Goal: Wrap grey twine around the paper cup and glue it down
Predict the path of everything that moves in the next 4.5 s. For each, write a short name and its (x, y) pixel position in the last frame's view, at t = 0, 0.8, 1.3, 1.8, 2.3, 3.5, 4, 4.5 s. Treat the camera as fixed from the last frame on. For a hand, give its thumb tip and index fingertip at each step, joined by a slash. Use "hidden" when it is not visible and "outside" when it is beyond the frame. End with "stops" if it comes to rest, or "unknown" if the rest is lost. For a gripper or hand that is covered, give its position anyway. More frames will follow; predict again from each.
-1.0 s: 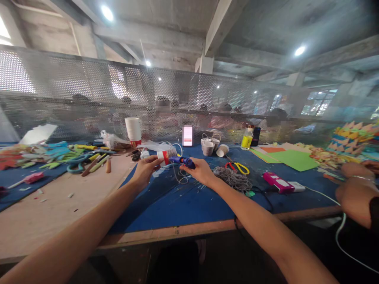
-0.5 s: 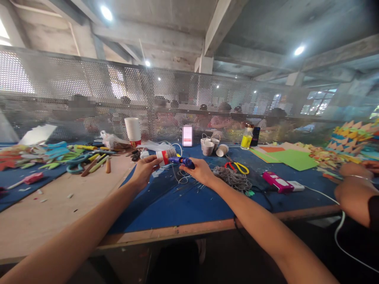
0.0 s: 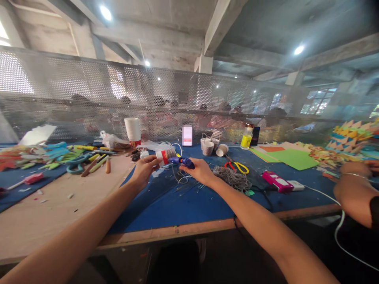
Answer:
red and white paper cup wrapped in twine: (165, 157) (166, 158) (168, 158) (170, 159) (171, 158) (179, 169) stops
blue hot glue gun: (186, 162) (188, 159) (196, 158) (197, 161) (202, 164) hidden hidden hidden
left hand: (164, 158)/(163, 158) (164, 158)/(162, 159) (165, 159)/(164, 159) (167, 160)/(166, 160) (168, 159)/(167, 160) (176, 170)/(177, 170) unknown
right hand: (180, 168)/(184, 168) (182, 163)/(187, 163) (199, 163)/(202, 158) (196, 161)/(198, 158) (175, 171)/(175, 168) (181, 162)/(183, 163) stops

